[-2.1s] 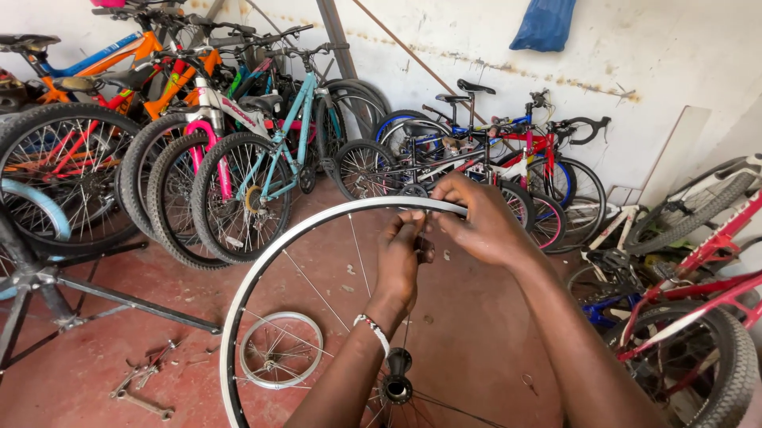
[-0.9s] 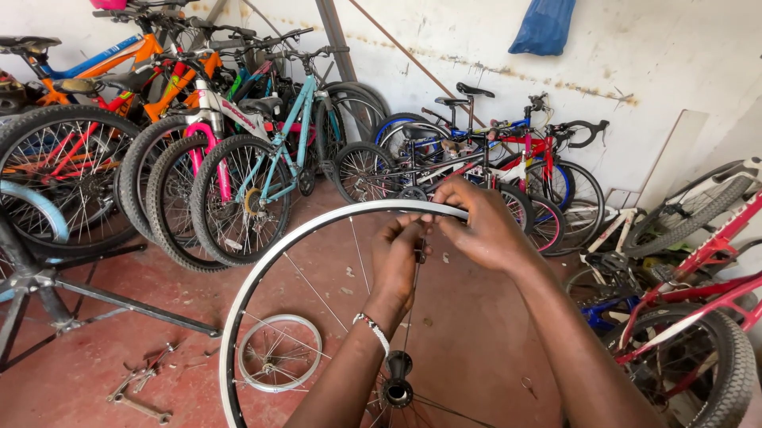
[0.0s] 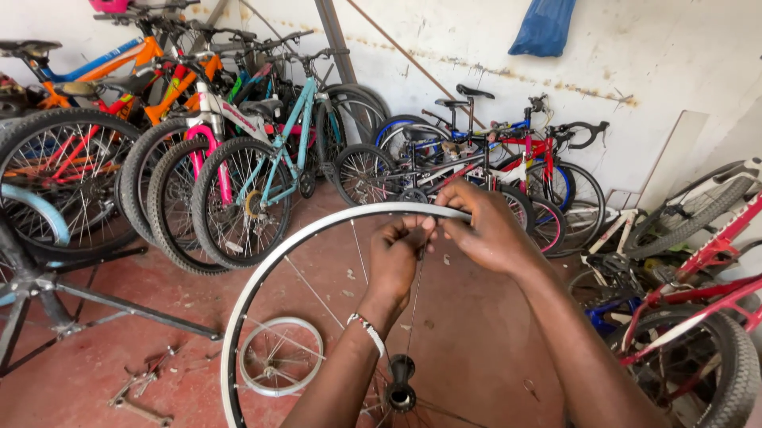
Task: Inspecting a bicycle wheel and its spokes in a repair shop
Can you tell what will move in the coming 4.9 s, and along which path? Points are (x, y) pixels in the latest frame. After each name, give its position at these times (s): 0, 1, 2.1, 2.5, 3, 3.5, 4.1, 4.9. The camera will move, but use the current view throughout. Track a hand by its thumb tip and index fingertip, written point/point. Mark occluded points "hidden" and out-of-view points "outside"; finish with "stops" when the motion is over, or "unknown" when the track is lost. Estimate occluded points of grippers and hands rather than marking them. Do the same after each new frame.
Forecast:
large tireless bicycle wheel with silver-black rim: (401, 367) (397, 365) (396, 368) (397, 368) (397, 367) (385, 367) (412, 366) (387, 364)
left hand: (434, 221)/(437, 220) (354, 224)/(359, 233) (359, 223)/(363, 223) (356, 224)/(369, 222) (277, 295)/(275, 297) (287, 225)/(302, 214) (413, 200)/(442, 196) (378, 200)/(411, 193)
right hand: (451, 222)/(438, 205) (447, 224)/(439, 202) (449, 223)/(444, 201) (448, 224)/(443, 202) (446, 226)/(453, 210) (543, 302)/(548, 282) (444, 228)/(430, 211) (403, 222)/(406, 217)

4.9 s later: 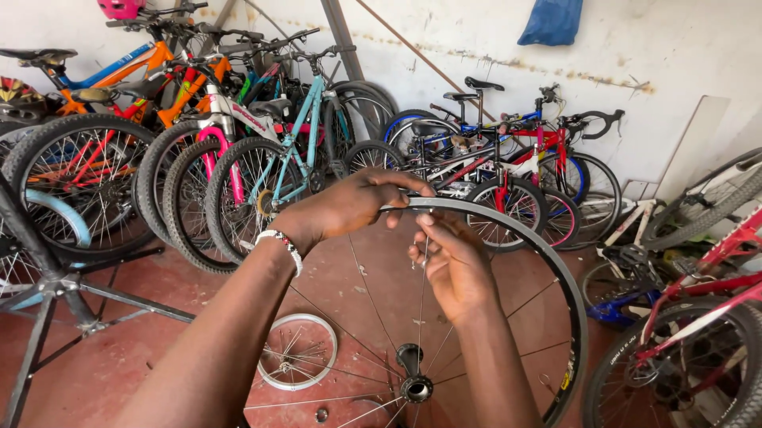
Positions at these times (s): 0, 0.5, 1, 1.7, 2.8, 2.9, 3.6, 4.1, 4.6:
left hand: (398, 198)/(430, 190) (396, 200)/(428, 190) (395, 200)/(422, 189) (391, 200)/(422, 192) (392, 194)/(422, 189) (393, 195)/(420, 190) (391, 201)/(416, 193) (337, 223)/(358, 193) (425, 198)/(441, 188)
right hand: (424, 219)/(426, 214) (423, 215)/(428, 211) (418, 216)/(418, 210) (423, 214)/(408, 209) (420, 214)/(411, 210) (418, 215)/(415, 211) (419, 213)/(411, 209) (429, 209)/(442, 209) (442, 219)/(426, 212)

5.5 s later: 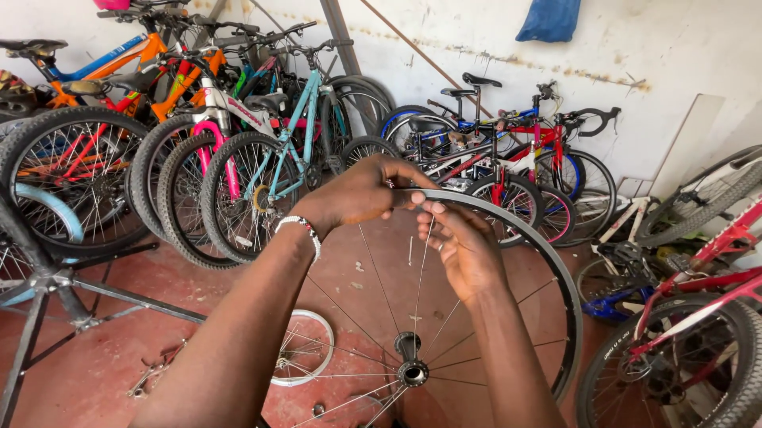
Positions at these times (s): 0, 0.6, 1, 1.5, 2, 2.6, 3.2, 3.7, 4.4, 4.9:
left hand: (421, 201)/(436, 189) (438, 251)/(418, 244) (435, 258)/(426, 249) (433, 256)/(425, 247) (435, 255)/(428, 247) (430, 253)/(422, 249) (433, 258)/(420, 249) (434, 255)/(427, 245) (392, 194)/(402, 180) (376, 187)/(386, 167)
right hand: (436, 207)/(428, 203) (446, 206)/(433, 202) (438, 209)/(435, 204) (439, 205)/(442, 203) (441, 206)/(436, 204) (436, 205)/(426, 201) (431, 202)/(433, 204) (441, 207)/(425, 201) (439, 205)/(446, 209) (358, 216)/(345, 216)

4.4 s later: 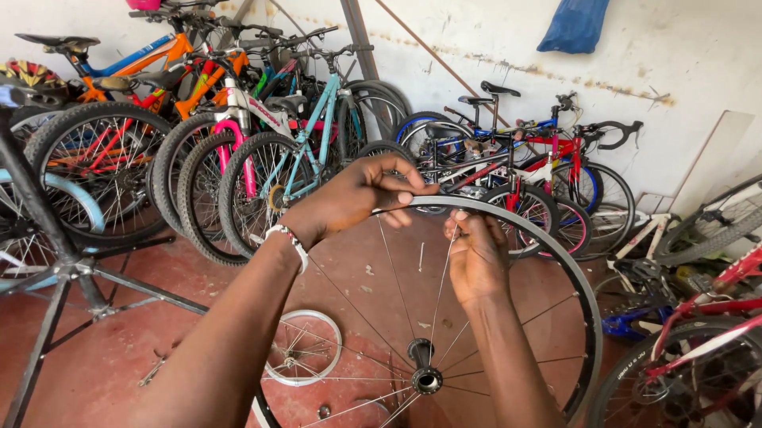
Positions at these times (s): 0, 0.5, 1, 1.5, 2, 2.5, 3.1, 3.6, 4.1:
left hand: (411, 201)/(421, 188) (395, 194)/(405, 175) (371, 211)/(377, 198) (438, 199)/(451, 197) (438, 312)/(422, 301) (446, 339)/(432, 359) stops
right hand: (456, 214)/(464, 218) (375, 221)/(362, 221) (380, 220)/(374, 214) (452, 214)/(441, 212) (439, 221)/(438, 216) (444, 217)/(430, 214) (444, 216)/(428, 210) (429, 214)/(440, 215) (437, 217)/(443, 217)

